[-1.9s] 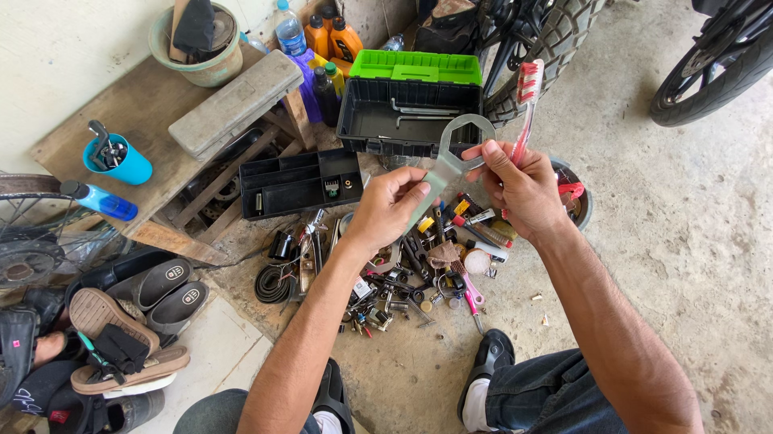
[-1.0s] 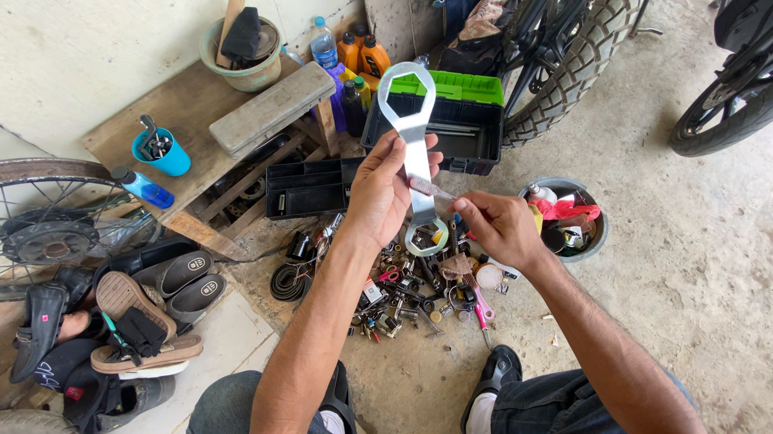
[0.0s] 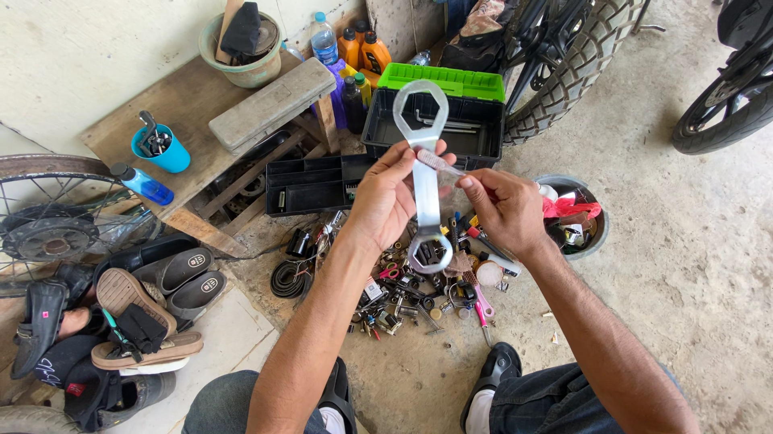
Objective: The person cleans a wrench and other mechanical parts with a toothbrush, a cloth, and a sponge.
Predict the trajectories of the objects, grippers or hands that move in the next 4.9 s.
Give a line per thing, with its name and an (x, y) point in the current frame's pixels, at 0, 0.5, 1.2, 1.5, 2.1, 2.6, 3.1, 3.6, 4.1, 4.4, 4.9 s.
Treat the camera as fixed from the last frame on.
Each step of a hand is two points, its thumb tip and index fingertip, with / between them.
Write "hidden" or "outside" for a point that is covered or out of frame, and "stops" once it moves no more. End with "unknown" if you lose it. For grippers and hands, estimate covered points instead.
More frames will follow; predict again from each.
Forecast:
silver double-ended ring wrench: (425, 181) (387, 150) (425, 181) (420, 173) (435, 175) (427, 171) (426, 172) (396, 148) (416, 147) (428, 169) (419, 158)
red and white toothbrush: (463, 176) (449, 213) (472, 157) (498, 139) (498, 146) (507, 146) (526, 136) (491, 191) (544, 155) (540, 149) (502, 157)
left hand: (408, 151)/(427, 138) (361, 125)/(373, 108) (418, 157)/(436, 152) (412, 155)/(430, 150) (429, 165)/(442, 159) (422, 155)/(436, 150) (421, 152)/(436, 151) (380, 123)/(362, 100) (387, 140)/(335, 94) (433, 189)/(435, 153) (432, 169)/(415, 138)
right hand: (464, 181)/(465, 180) (448, 214)/(451, 208) (470, 158)/(475, 158) (497, 144)/(492, 149) (496, 148)/(493, 154) (509, 147)/(497, 156) (527, 139)/(506, 152) (468, 204)/(453, 212) (511, 162)/(494, 176) (504, 156)/(490, 174) (511, 156)/(492, 178)

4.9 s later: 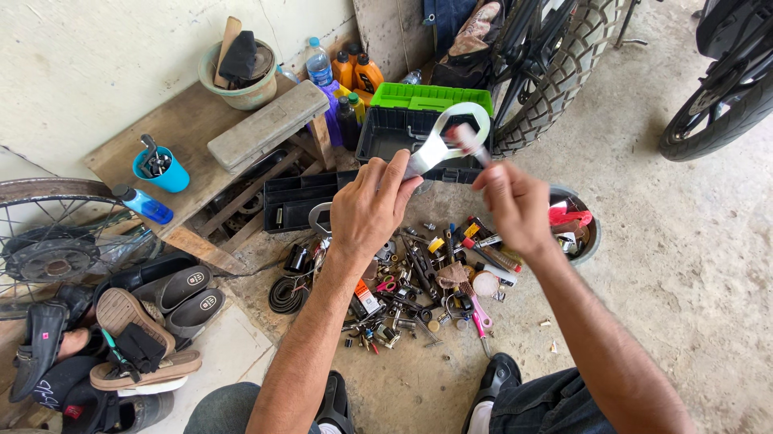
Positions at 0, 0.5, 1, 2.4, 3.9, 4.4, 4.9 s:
silver double-ended ring wrench: (408, 170) (408, 171) (403, 169) (390, 160) (430, 183) (463, 183) (436, 153)
red and white toothbrush: (489, 166) (481, 153) (451, 183) (491, 161) (540, 138) (573, 129) (583, 140)
left hand: (421, 180)/(404, 151) (421, 181)/(404, 153) (416, 178)/(397, 153) (405, 168)/(384, 145) (438, 194)/(429, 167) (427, 205)/(436, 220) (424, 181)/(399, 167)
right hand: (497, 165)/(480, 187) (477, 157)/(477, 174) (449, 187)/(460, 196) (487, 163)/(493, 181) (508, 148)/(487, 155) (546, 127)/(521, 129) (602, 132)/(549, 134)

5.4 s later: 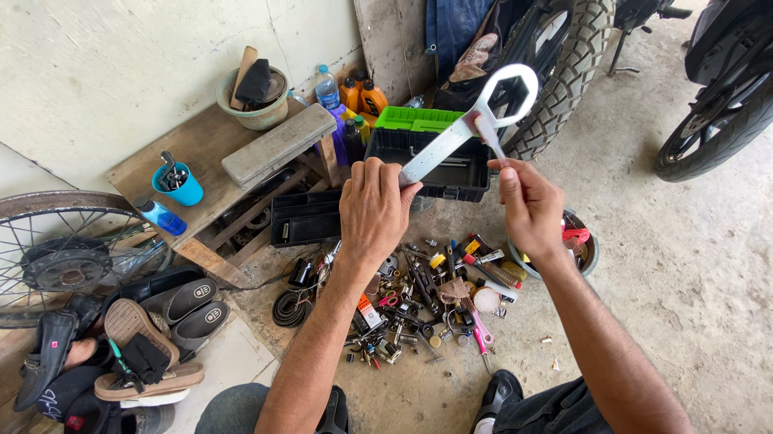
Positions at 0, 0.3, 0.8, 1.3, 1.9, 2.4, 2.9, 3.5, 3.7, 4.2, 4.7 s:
silver double-ended ring wrench: (432, 154) (429, 152) (428, 157) (429, 155) (433, 158) (433, 153) (401, 172) (379, 233) (379, 244) (378, 262) (381, 259)
red and white toothbrush: (502, 160) (452, 193) (487, 164) (434, 207) (491, 165) (456, 194) (528, 165) (458, 258) (447, 276) (437, 290) (437, 290)
left hand: (423, 185)/(398, 174) (420, 184)/(395, 173) (418, 189)/(392, 178) (417, 192)/(394, 177) (421, 193)/(396, 179) (417, 190)/(393, 178) (393, 201)/(370, 197) (378, 255)/(373, 248) (379, 263)/(374, 257) (377, 277)/(374, 275) (380, 277)/(377, 273)
right hand: (506, 170)/(493, 166) (455, 199)/(447, 192) (487, 172)/(478, 169) (439, 214)/(434, 200) (493, 174)/(491, 164) (458, 204)/(455, 192) (534, 176)/(521, 178) (464, 277)/(464, 272) (447, 288)/(450, 286) (439, 291)/(440, 286) (452, 301)/(457, 295)

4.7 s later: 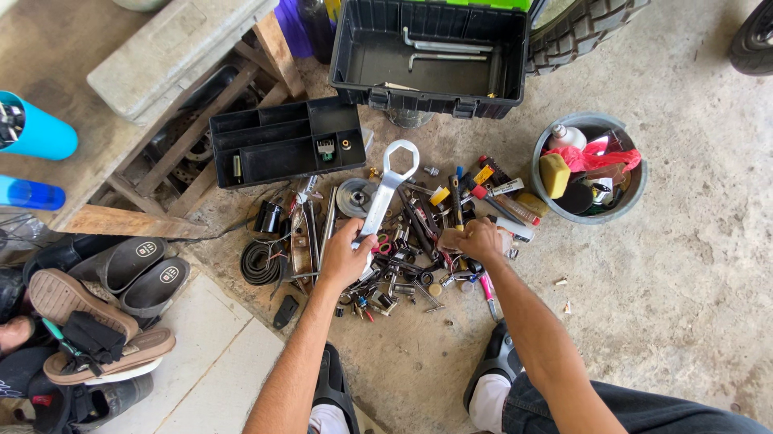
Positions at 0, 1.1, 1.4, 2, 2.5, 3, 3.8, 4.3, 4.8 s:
silver double-ended ring wrench: (376, 212) (428, 177) (411, 191) (405, 188) (410, 192) (405, 201) (430, 196) (400, 210) (350, 219)
small brown cloth: (457, 241) (543, 175) (462, 204) (440, 191) (453, 211) (416, 229) (661, 143) (572, 233) (568, 214)
left hand: (375, 237)/(371, 230) (423, 213)/(395, 186) (413, 221)/(383, 207) (410, 222)/(382, 201) (412, 227)/(386, 209) (404, 230)/(380, 213) (414, 239)/(393, 219) (413, 237)/(375, 203) (414, 222)/(389, 161)
right hand: (461, 240)/(467, 232) (515, 143)/(508, 106) (459, 206)/(456, 153) (460, 198)/(440, 143) (433, 226)/(454, 136) (440, 223)/(409, 179) (686, 70)/(639, 28) (563, 142)/(521, 139) (567, 142)/(528, 115)

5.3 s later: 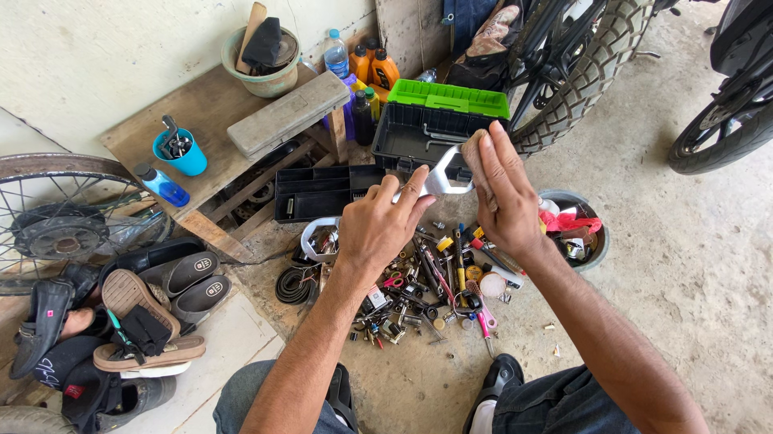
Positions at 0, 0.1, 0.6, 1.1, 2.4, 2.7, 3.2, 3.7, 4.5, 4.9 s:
silver double-ended ring wrench: (400, 197) (398, 198) (397, 195) (389, 199) (397, 212) (400, 212) (401, 208) (411, 208) (435, 168) (433, 218)
small brown cloth: (476, 157) (466, 164) (442, 185) (450, 185) (442, 200) (460, 198) (495, 163) (452, 231) (489, 211) (504, 222)
left hand: (434, 203)/(423, 167) (431, 199)/(420, 166) (428, 198)/(418, 165) (419, 202)/(406, 169) (434, 219)/(417, 194) (434, 222)/(415, 198) (425, 214)/(406, 196) (415, 180)/(414, 175) (415, 197)/(354, 160) (432, 238)/(428, 192)
right hand: (479, 176)/(484, 138) (476, 184)/(475, 149) (461, 211)/(440, 179) (477, 205)/(449, 178) (443, 212)/(426, 185) (469, 204)/(435, 180) (502, 166)/(499, 140) (443, 224)/(434, 208) (462, 217)/(452, 209) (476, 235)/(463, 228)

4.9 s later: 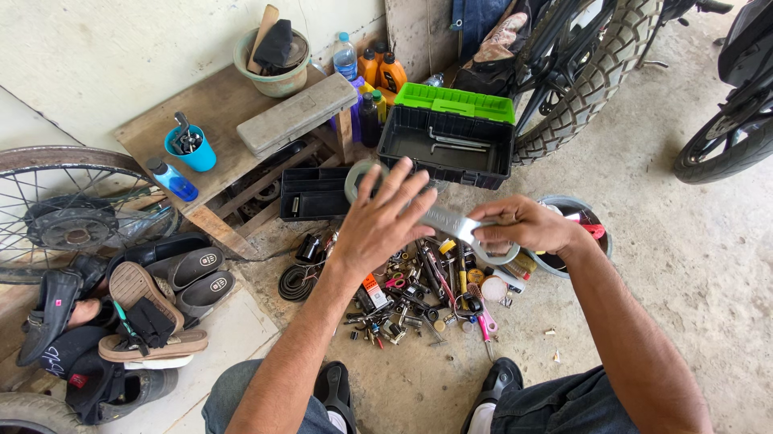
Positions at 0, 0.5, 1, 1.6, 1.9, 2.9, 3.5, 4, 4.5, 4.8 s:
silver double-ended ring wrench: (435, 217) (427, 203) (435, 188) (433, 193) (442, 195) (421, 200) (400, 192) (413, 205) (414, 199) (417, 192)
small brown cloth: (505, 222) (532, 158) (467, 161) (451, 173) (485, 146) (436, 187) (530, 148) (448, 178) (457, 179) (486, 179)
left hand: (434, 236)/(431, 191) (433, 221)/(419, 191) (441, 202)/(425, 175) (441, 207)/(425, 183) (445, 212)/(427, 189) (434, 217)/(414, 187) (406, 210)/(388, 182) (420, 219)/(406, 194) (421, 214)/(403, 190) (421, 208)/(403, 186)
right hand: (477, 234)/(464, 227) (520, 161)/(526, 135) (464, 190)/(469, 152) (460, 199)/(447, 168) (496, 172)/(481, 140) (456, 213)/(433, 186) (545, 161)/(542, 134) (464, 197)/(447, 162) (475, 204)/(453, 179) (506, 198)/(484, 173)

